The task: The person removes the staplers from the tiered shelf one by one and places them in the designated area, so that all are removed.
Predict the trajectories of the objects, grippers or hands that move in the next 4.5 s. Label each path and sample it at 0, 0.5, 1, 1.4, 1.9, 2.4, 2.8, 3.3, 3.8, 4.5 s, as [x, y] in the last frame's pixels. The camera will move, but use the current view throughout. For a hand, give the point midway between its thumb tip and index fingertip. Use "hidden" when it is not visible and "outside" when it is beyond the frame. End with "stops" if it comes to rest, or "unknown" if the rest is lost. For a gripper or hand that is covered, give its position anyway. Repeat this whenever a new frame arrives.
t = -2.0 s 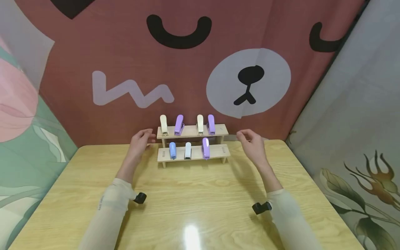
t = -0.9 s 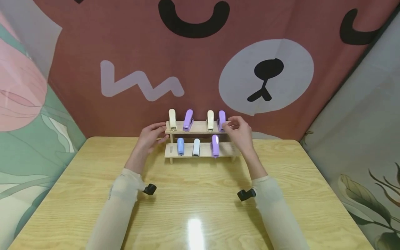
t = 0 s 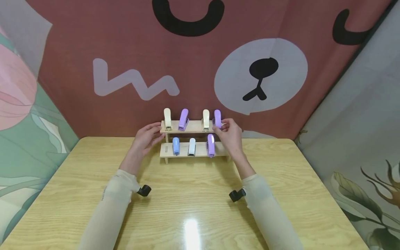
purple stapler: [217, 119] [218, 118] [217, 119] [218, 119] [220, 118] [224, 116] [234, 115] [252, 117] [268, 124] [278, 131]
right hand: [219, 125] [218, 125] [219, 126] [220, 126] [223, 125] [228, 122] [238, 122] [258, 123] [274, 131] [284, 136]

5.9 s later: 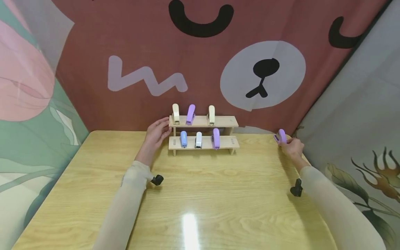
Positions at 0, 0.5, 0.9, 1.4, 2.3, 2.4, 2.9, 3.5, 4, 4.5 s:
right hand: [285, 143] [286, 136] [274, 126] [250, 119] [220, 120] [219, 120] [214, 119] stops

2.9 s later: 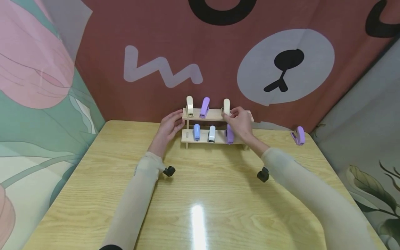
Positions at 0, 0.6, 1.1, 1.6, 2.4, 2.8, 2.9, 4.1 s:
cream stapler: [226, 108] [227, 108] [226, 108] [226, 108] [234, 106] [243, 107] [247, 108] [279, 124]
right hand: [228, 114] [227, 114] [228, 114] [229, 115] [238, 111] [247, 112] [251, 113] [283, 129]

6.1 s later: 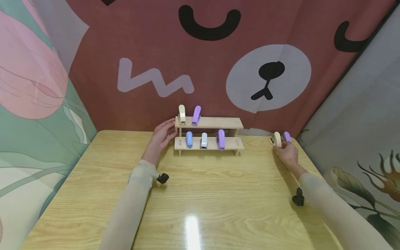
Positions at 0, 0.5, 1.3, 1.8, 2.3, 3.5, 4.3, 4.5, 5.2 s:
right hand: [281, 146] [281, 139] [248, 125] [217, 121] [200, 121] [199, 120] [199, 122] [200, 121] [204, 120]

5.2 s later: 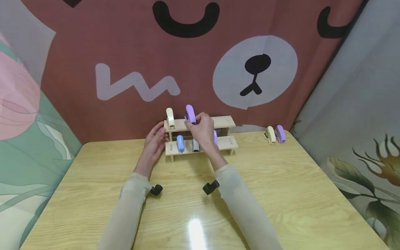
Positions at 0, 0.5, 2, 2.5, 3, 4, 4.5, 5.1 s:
purple stapler: [191, 114] [200, 112] [262, 130] [261, 135] [260, 135] [260, 135] stops
right hand: [192, 121] [201, 120] [264, 137] [263, 143] [262, 144] [262, 144] [267, 140] [259, 133]

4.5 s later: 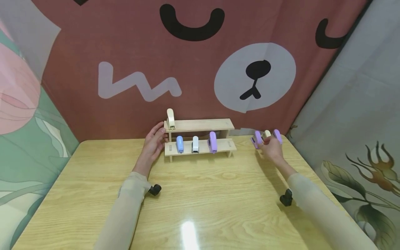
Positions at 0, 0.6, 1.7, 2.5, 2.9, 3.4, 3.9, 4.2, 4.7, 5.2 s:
right hand: [264, 144] [258, 136] [215, 133] [181, 127] [173, 122] [171, 124] [173, 124] [173, 124] [174, 123] [178, 122]

